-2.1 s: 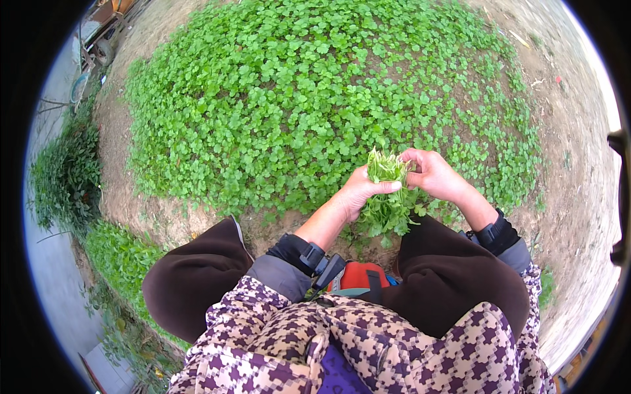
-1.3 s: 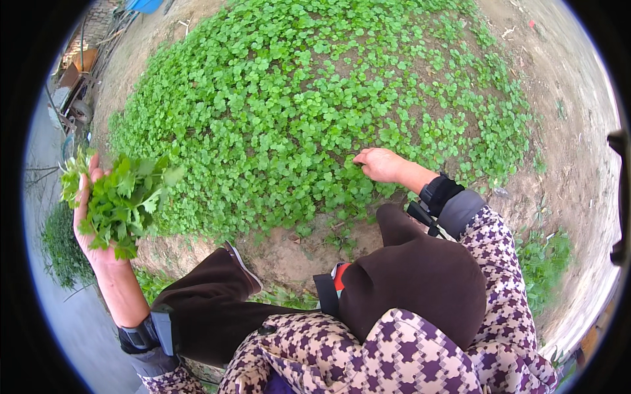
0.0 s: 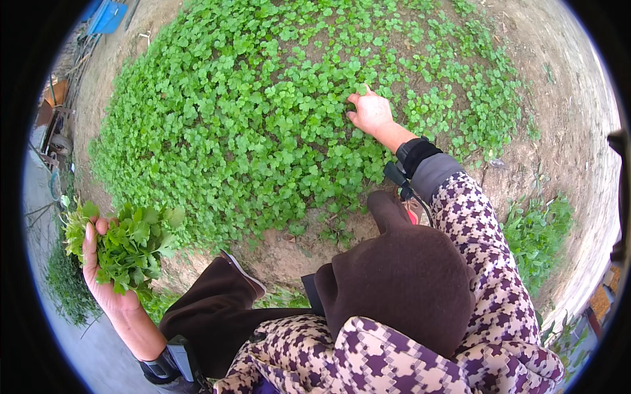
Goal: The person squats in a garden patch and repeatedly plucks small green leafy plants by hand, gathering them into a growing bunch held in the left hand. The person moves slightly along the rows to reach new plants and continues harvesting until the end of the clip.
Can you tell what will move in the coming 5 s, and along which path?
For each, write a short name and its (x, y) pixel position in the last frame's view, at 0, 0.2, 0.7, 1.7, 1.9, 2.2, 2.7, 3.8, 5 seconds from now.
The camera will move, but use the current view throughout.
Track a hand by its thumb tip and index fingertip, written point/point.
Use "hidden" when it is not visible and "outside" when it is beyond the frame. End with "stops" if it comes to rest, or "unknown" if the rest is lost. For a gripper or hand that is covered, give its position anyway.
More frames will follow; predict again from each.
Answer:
bunch of leafy greens: (122, 239) (125, 239) (126, 238) (126, 246) (130, 247) (131, 252) (135, 239) (134, 230) (141, 227)
right hand: (351, 114)/(351, 100) (351, 118)/(352, 106) (352, 114)/(354, 108) (390, 115)/(387, 112) (358, 200)/(348, 189) (363, 174)/(361, 172) (384, 85)/(385, 84) (377, 90)/(373, 86) (409, 109)/(406, 105)

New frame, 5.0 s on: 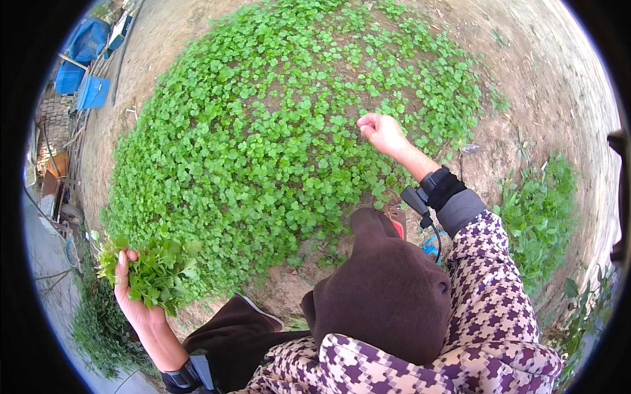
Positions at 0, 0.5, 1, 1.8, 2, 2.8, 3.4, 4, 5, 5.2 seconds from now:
bunch of leafy greens: (153, 271) (154, 262) (154, 259) (155, 254) (156, 254) (157, 252) (157, 256) (157, 250) (166, 244) (168, 254)
left hand: (120, 259)/(122, 248) (121, 247)/(125, 238) (121, 245)/(124, 235) (124, 237)/(129, 232) (124, 237)/(129, 231) (125, 236)/(130, 230) (122, 239)/(129, 234) (125, 235)/(128, 231) (142, 227)/(147, 231) (147, 238)/(151, 242)
right hand: (364, 129)/(361, 126) (374, 142)/(366, 134) (388, 126)/(381, 121) (360, 107)/(369, 106) (362, 107)/(370, 106) (362, 106)/(369, 107) (473, 127)/(474, 123) (501, 147)/(504, 145) (390, 61)/(387, 56) (383, 56)/(378, 52)

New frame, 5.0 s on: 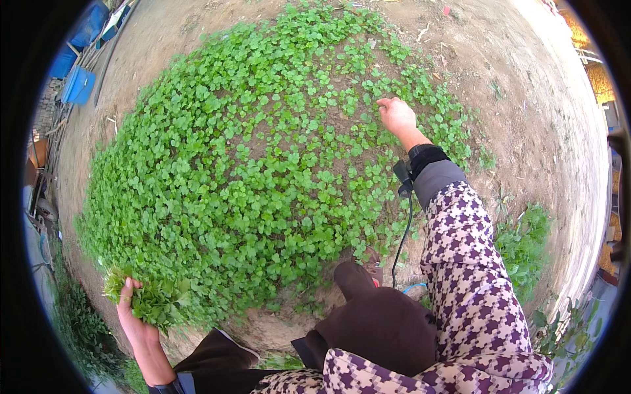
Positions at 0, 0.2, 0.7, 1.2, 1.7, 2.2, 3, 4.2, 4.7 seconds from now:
left hand: (124, 280)/(130, 284) (129, 288)/(134, 291) (133, 291)/(138, 294) (133, 288)/(139, 295) (132, 283)/(139, 289) (130, 278)/(136, 284) (108, 283)/(116, 285) (123, 273)/(126, 271) (127, 270)/(130, 272)
right hand: (382, 109)/(380, 102) (376, 101)/(370, 95) (374, 97)/(373, 88) (372, 98)/(372, 91) (372, 96)/(374, 91) (372, 92)/(375, 90) (485, 157)/(486, 153) (380, 94)/(379, 91) (378, 94)/(379, 91)

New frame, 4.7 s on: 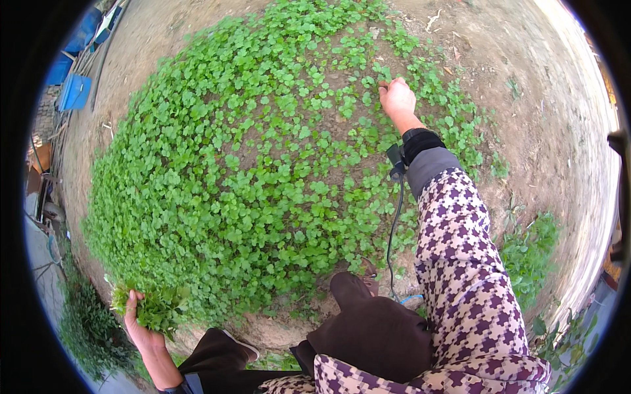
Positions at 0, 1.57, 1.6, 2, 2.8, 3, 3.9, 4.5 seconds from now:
bunch of leafy greens: (153, 306) (142, 317) (143, 316) (140, 317) (147, 309) (149, 309) (156, 312) (152, 312)
left hand: (129, 293)/(132, 293) (113, 306)/(120, 308) (113, 306)/(120, 307) (111, 305)/(118, 308) (118, 297)/(125, 300) (119, 298)/(126, 301) (128, 296)/(136, 302) (125, 297)/(132, 302)
right hand: (382, 90)/(383, 86) (502, 175)/(504, 173) (504, 180)/(507, 180) (474, 156)/(474, 151) (456, 147)/(451, 139) (452, 151)/(446, 143) (454, 138)/(456, 138) (468, 133)/(469, 132)

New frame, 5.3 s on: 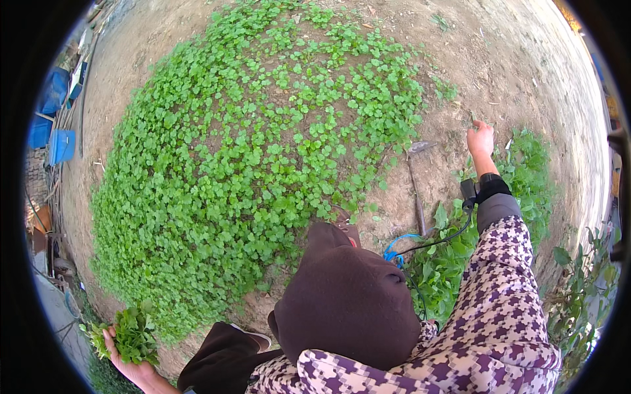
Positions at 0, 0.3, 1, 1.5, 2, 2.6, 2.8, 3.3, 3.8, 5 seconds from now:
bunch of leafy greens: (128, 336) (131, 344) (137, 351) (140, 348) (139, 342) (139, 339) stops
left hand: (104, 331)/(110, 332) (106, 342)/(107, 333) (112, 350)/(112, 338) (115, 346)/(114, 335) (114, 341)/(115, 330) (112, 336)/(114, 325) (111, 335)/(114, 324) (116, 339)/(117, 328) stops
right hand: (473, 128)/(476, 122) (455, 128)/(456, 127) (407, 128)/(400, 122) (386, 136)/(391, 130) (391, 136)/(390, 129) (395, 141)/(398, 136) (394, 145)/(396, 141) (394, 135)/(402, 129) (401, 130)/(403, 129) (402, 134)/(405, 131)

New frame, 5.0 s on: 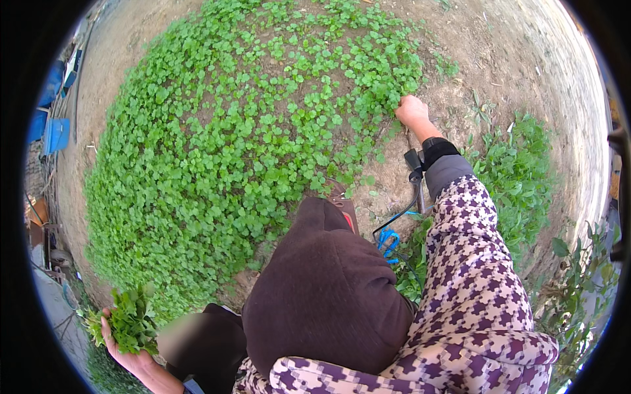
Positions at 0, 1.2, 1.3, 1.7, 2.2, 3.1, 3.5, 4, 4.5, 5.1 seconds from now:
right hand: (397, 110)/(400, 108) (390, 110)/(399, 108) (390, 110)/(398, 107) (405, 100)/(407, 98) (453, 101)/(451, 97) (401, 113)/(397, 105) (395, 119)/(391, 112) (393, 107)/(398, 103) stops

